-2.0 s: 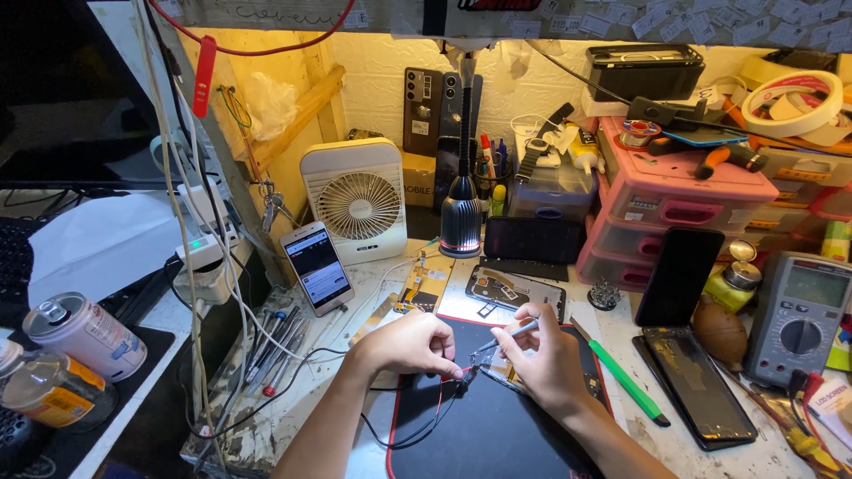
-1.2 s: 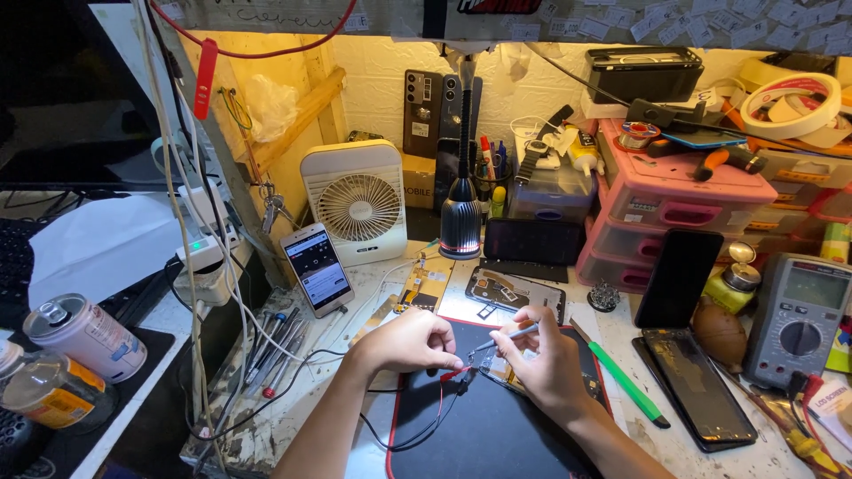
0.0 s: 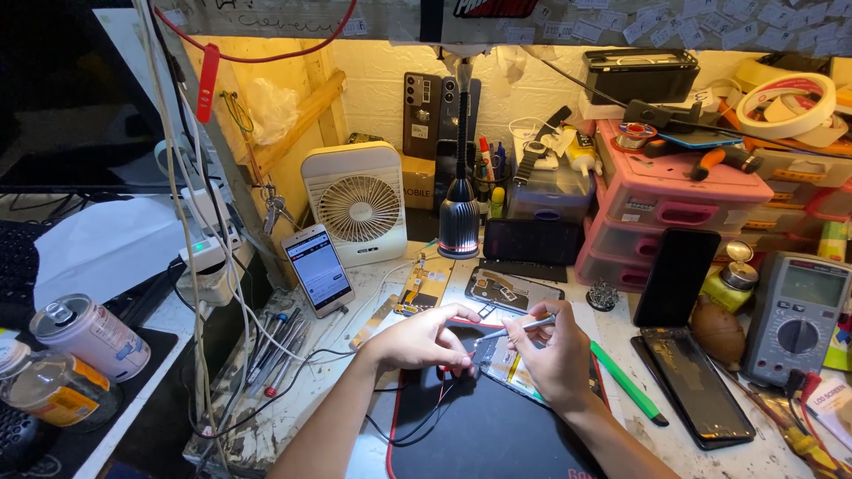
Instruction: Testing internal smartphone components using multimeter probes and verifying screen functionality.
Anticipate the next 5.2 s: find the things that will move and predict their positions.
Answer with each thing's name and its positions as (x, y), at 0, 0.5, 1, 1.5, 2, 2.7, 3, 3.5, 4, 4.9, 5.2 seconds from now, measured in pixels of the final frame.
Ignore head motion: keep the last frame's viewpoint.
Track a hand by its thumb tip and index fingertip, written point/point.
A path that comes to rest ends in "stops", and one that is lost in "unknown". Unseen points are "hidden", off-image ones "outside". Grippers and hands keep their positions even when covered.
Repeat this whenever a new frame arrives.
left hand: (468, 363)/(482, 326) (480, 344)/(477, 302) (477, 340)/(475, 299) (478, 361)/(476, 361) (480, 357)/(477, 364) (480, 358)/(477, 363) (479, 352)/(473, 360) (483, 357)/(476, 364) stops

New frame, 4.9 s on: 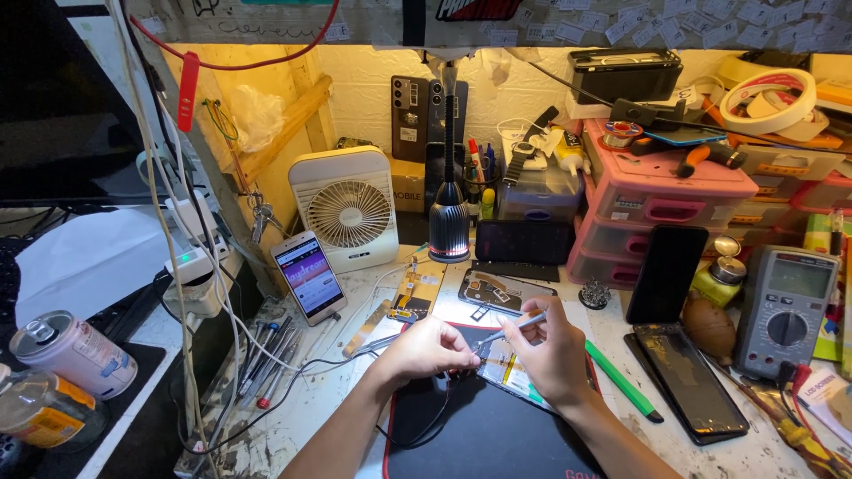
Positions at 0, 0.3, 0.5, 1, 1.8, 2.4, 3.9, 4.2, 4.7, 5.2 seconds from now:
metal tweezers: (511, 329) (515, 327) (522, 318) (523, 311) (525, 307) (517, 310) stops
red and black alligator clip leads: (453, 374) (454, 372) (458, 360) (461, 342) (459, 345) (452, 349) (450, 354) (450, 354) (451, 352) (460, 347)
left hand: (480, 363)/(473, 369) (480, 359)/(473, 366) (475, 343)/(475, 346) (478, 332)/(479, 338) (478, 336)/(477, 341) (474, 336)/(475, 346) (473, 333)/(476, 342) (472, 331)/(476, 340) (472, 330)/(475, 338) (483, 343)/(478, 332)
right hand: (503, 328)/(525, 312) (504, 324)/(527, 311) (513, 313)/(538, 300) (513, 307)/(543, 296) (518, 307)/(541, 294) (509, 308)/(534, 295) (503, 310)/(526, 297) (504, 311)/(527, 296) (506, 311)/(528, 292) (510, 308)/(533, 289)

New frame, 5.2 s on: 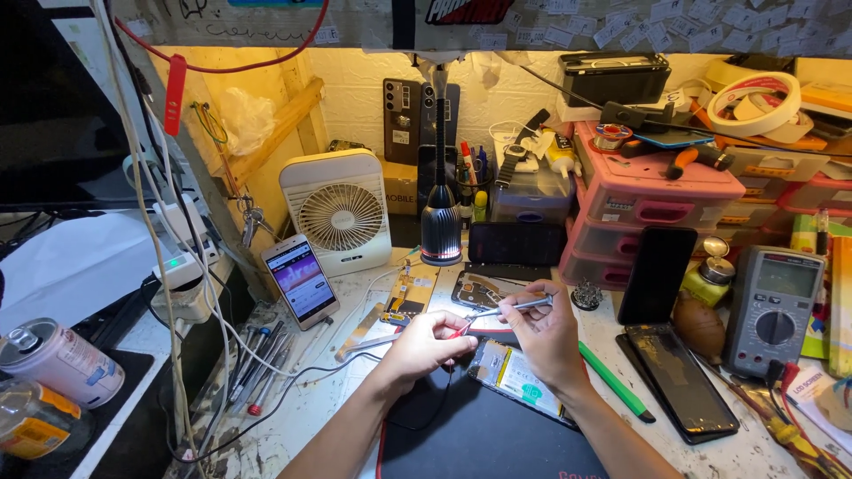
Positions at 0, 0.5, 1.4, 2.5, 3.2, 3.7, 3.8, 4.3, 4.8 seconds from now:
metal tweezers: (510, 307) (516, 304) (515, 307) (524, 305) (514, 309) (568, 341) stops
left hand: (477, 343)/(473, 333) (457, 302)/(457, 297) (467, 331)/(474, 338) (451, 335)/(455, 355) (455, 326)/(463, 349) (467, 336)/(475, 362) stops
right hand: (504, 308)/(526, 289) (514, 305)/(536, 276) (510, 306)/(531, 291) (519, 301)/(545, 296) (518, 312)/(523, 301) (488, 352)/(481, 331) (486, 355)/(478, 333) (488, 346)/(480, 332) (486, 346)/(485, 337)

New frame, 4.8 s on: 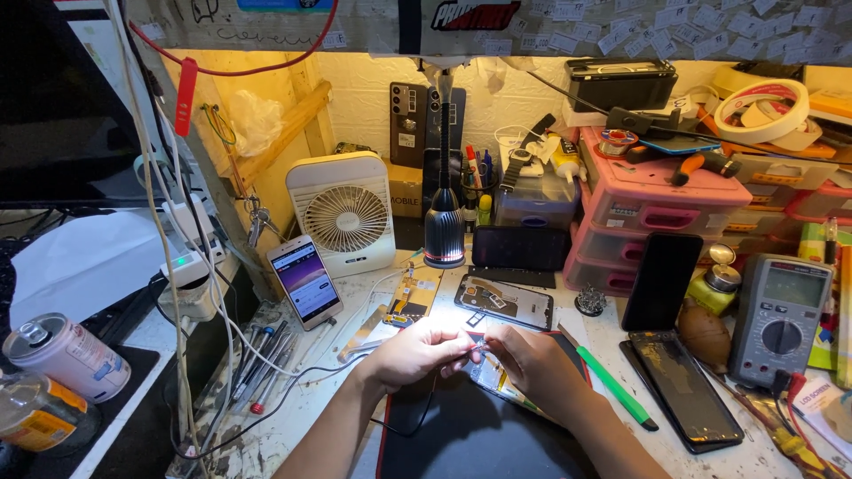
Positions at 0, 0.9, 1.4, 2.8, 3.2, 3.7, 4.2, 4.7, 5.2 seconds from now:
metal tweezers: (566, 346) (529, 387) (523, 396) (523, 402) (522, 403) (524, 405) (524, 403) (524, 399) (535, 332)
red and black alligator clip leads: (466, 353) (480, 346) (480, 348) (480, 350) (480, 350) (481, 351) (480, 344) (481, 346) (432, 343)
left hand: (473, 340)/(479, 364) (481, 342)/(483, 358) (482, 348)/(485, 359) (484, 350)/(482, 365) (484, 350)/(481, 366) (484, 350)/(485, 364) (480, 342)/(482, 359) (480, 343)/(481, 359) (438, 342)/(427, 353)
right hand: (489, 351)/(488, 342) (497, 331)/(502, 351) (491, 336)/(505, 357) (490, 337)/(513, 364) (491, 339)/(512, 366) (492, 337)/(515, 363) (494, 326)/(500, 360) (506, 322)/(504, 358) (538, 321)/(535, 316)

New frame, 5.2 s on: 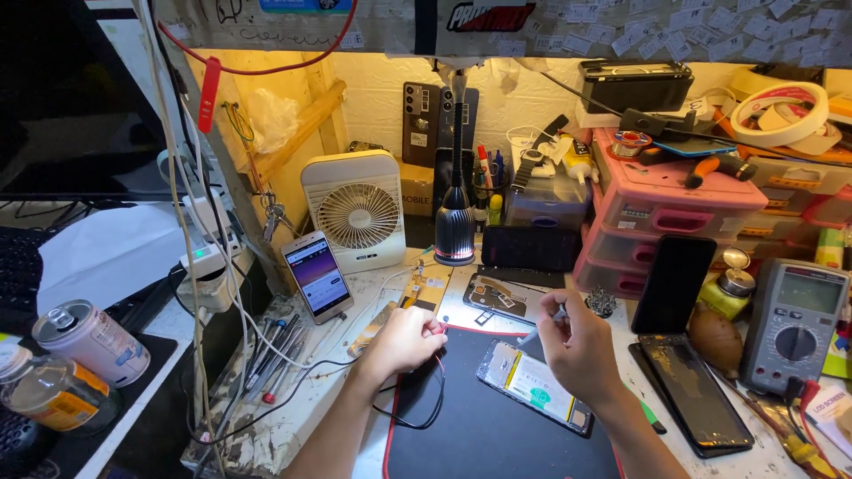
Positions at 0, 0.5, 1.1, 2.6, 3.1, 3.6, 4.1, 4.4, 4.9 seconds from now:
metal tweezers: (541, 329) (562, 325) (558, 315) (485, 333) (473, 333) (479, 335) stops
red and black alligator clip leads: (438, 338) (455, 350) (460, 354) (464, 417) stops
left hand: (444, 337)/(433, 347) (438, 321)/(433, 337) (471, 369)/(452, 360) (470, 353)/(466, 360) (471, 355)/(468, 365) (470, 368)/(461, 369) (484, 365)/(475, 359) (469, 351)/(482, 349) (484, 384)/(480, 374)
right hand: (544, 318)/(541, 314) (546, 324)/(544, 304) (541, 333)/(551, 305) (485, 364)/(492, 330) (473, 357)/(476, 331) (458, 348)/(465, 332) (482, 350)/(479, 336) (482, 352)/(481, 334) (490, 351)/(486, 330)

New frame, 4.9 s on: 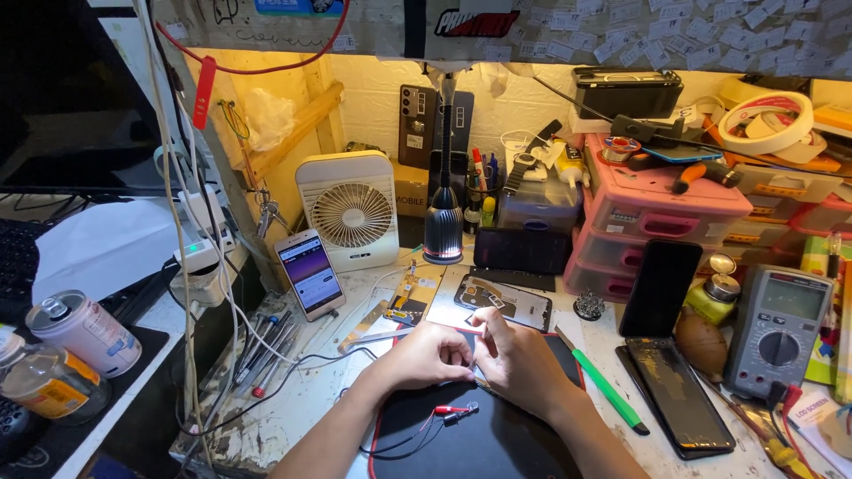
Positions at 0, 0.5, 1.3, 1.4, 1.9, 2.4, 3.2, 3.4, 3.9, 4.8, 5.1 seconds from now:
metal tweezers: (471, 331) (470, 331) (498, 333) (502, 330) (513, 321) (526, 313) (512, 327) (495, 336) (501, 328) (510, 321) (516, 320)
left hand: (472, 381)/(469, 371) (471, 374)/(470, 370) (469, 367)/(471, 364) (472, 361)/(472, 358) (464, 326)/(465, 329) (394, 274)/(396, 279) (420, 306)/(432, 295) (465, 352)/(471, 342) (472, 352)/(478, 342) (472, 341)/(477, 334) (467, 327)/(473, 326)
right hand: (479, 349)/(476, 327) (476, 349)/(475, 328) (496, 320)/(503, 314) (504, 313)/(508, 311) (516, 304)/(521, 304) (522, 302)/(528, 301) (506, 319)/(511, 310) (489, 334)/(499, 318) (502, 317)/(510, 309) (511, 306)/(520, 304) (520, 301)/(532, 313)

